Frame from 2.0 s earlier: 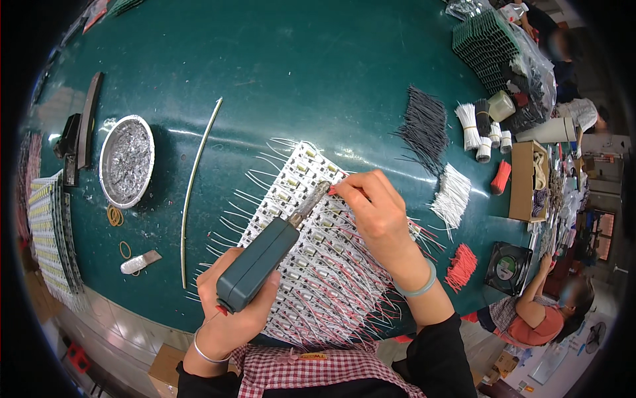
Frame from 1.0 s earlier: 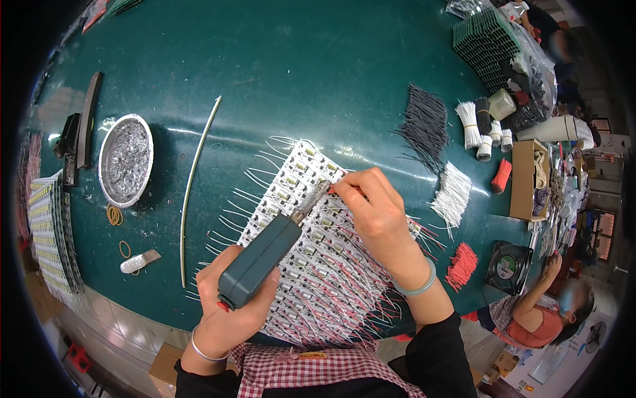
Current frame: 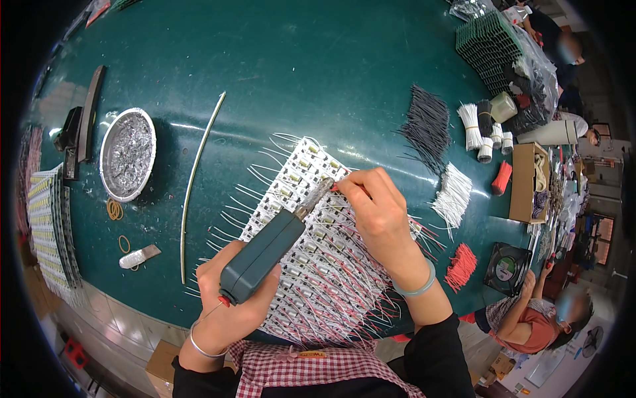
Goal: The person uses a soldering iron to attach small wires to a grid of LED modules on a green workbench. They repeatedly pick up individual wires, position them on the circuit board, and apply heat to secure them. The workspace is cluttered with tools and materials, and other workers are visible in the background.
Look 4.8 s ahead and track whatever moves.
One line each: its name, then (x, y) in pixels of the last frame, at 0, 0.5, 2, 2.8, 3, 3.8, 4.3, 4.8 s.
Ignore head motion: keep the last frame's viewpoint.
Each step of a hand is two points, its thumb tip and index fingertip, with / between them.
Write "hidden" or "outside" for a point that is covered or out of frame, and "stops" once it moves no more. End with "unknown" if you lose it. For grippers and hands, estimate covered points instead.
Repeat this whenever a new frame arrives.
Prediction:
dark green soldering iron: (271, 247) (237, 237) (257, 261) (250, 266) (255, 264) (240, 265) (244, 266) (262, 259)
left hand: (274, 266)/(263, 265) (258, 275)/(241, 243) (265, 281)/(257, 268) (259, 283)/(253, 272) (261, 282)/(254, 272) (254, 286)/(245, 267) (255, 286)/(247, 267) (266, 280)/(257, 270)
right hand: (351, 198)/(347, 186) (351, 199)/(346, 185) (344, 214)/(338, 198) stops

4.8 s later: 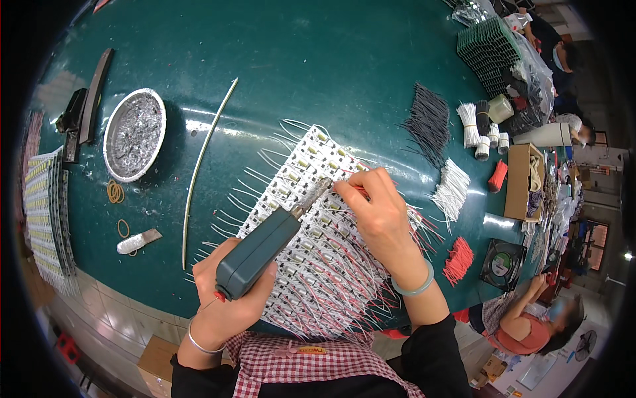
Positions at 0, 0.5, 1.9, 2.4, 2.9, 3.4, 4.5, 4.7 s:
dark green soldering iron: (267, 244) (267, 243) (242, 257) (251, 261) (259, 260) (251, 263) (244, 273) (244, 273)
left hand: (271, 265)/(262, 254) (267, 264)/(259, 255) (254, 279)/(243, 258) (259, 281)/(252, 266) (262, 278)/(253, 270) (258, 283)/(251, 270) (251, 293)/(244, 277) (251, 293)/(244, 277)
right hand: (351, 199)/(344, 185) (351, 199)/(345, 184) (338, 218)/(330, 202) (343, 215)/(333, 198) unknown

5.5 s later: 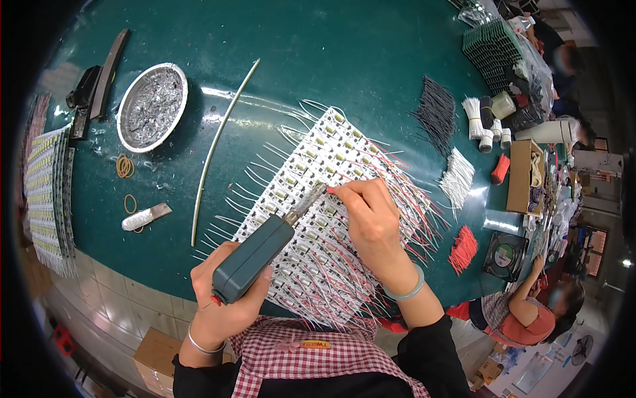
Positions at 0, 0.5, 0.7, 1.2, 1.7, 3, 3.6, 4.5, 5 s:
dark green soldering iron: (261, 250) (262, 249) (257, 250) (248, 253) (246, 263) (253, 263) (247, 266) (241, 276) (246, 274)
left hand: (265, 269)/(258, 256) (264, 268)/(257, 258) (263, 269)/(256, 255) (258, 271)/(249, 254) (254, 281)/(247, 264) (257, 280)/(248, 268) (254, 282)/(247, 269) (247, 291)/(241, 278) (250, 290)/(241, 280)
right hand: (349, 202)/(340, 189) (350, 203)/(339, 189) (349, 204)/(339, 189) (362, 211)/(357, 194) (338, 218)/(331, 204) (336, 219)/(329, 203) (335, 221)/(328, 203) (329, 233)/(319, 218) (328, 231)/(320, 220)

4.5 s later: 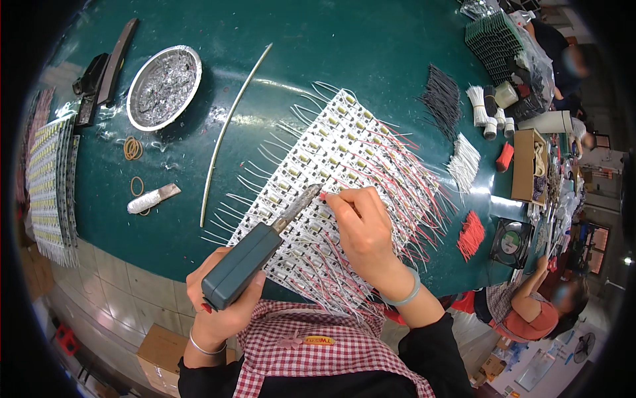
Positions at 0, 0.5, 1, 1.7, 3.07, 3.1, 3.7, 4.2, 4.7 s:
dark green soldering iron: (251, 257) (256, 255) (246, 261) (241, 269) (237, 272) (237, 273) (235, 280) (237, 282) (242, 281)
left hand: (258, 273)/(251, 259) (261, 272)/(251, 261) (254, 276)/(247, 260) (250, 286)/(241, 269) (246, 289)/(236, 273) (246, 289)/(236, 273) (244, 295)/(233, 281) (244, 295)/(234, 285) (246, 294)/(237, 286)
right hand: (340, 214)/(331, 197) (340, 212)/(332, 200) (336, 209)/(332, 200) (330, 225)/(324, 210) (329, 224)/(323, 210) (329, 224)/(323, 210) (324, 236)/(317, 222) stops

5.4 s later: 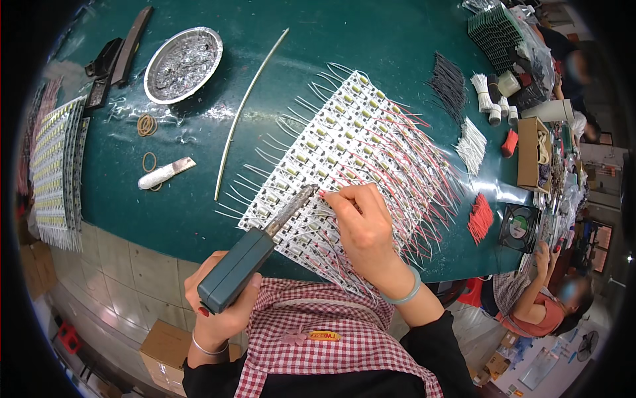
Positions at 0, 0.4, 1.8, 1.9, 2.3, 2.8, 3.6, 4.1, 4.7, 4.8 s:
dark green soldering iron: (245, 261) (253, 257) (237, 268) (239, 271) (244, 270) (247, 269) (232, 275) (237, 282) (240, 280) (242, 279)
left hand: (255, 277)/(244, 263) (259, 272)/(251, 262) (248, 285)/(238, 269) (249, 285)/(239, 270) (252, 282)/(243, 272) (255, 286)/(244, 270) (244, 290)/(233, 275) (244, 294)/(235, 283) stops
right hand: (339, 210)/(331, 195) (342, 210)/(331, 194) (330, 220)/(322, 208) (329, 220)/(322, 207) (332, 222)/(321, 206) (332, 224)/(321, 206) (332, 233)/(321, 220) (323, 233)/(310, 219) stops

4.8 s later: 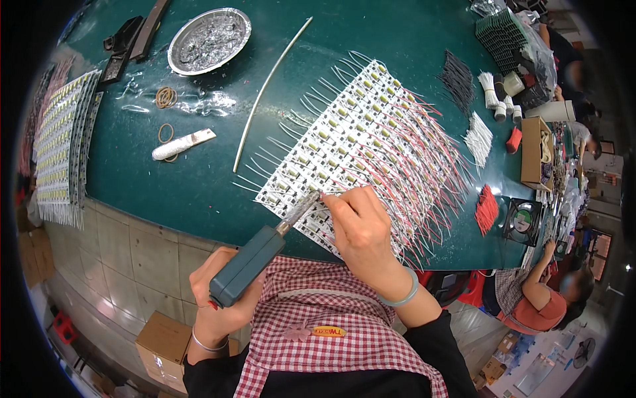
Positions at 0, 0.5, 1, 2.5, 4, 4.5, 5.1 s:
dark green soldering iron: (255, 257) (246, 260) (240, 268) (232, 277) (235, 279) (217, 268) (196, 247)
left hand: (258, 273)/(251, 262) (254, 275)/(246, 261) (250, 283)/(240, 267) (244, 291)/(234, 275) (244, 293)/(237, 281) (236, 285)/(218, 267) (217, 262)/(197, 240)
right hand: (341, 215)/(329, 198) (338, 212)/(329, 197) (337, 224)/(330, 211) (326, 223)/(322, 214) (315, 224)/(311, 218) (318, 230)/(317, 223) (421, 152)/(422, 150)

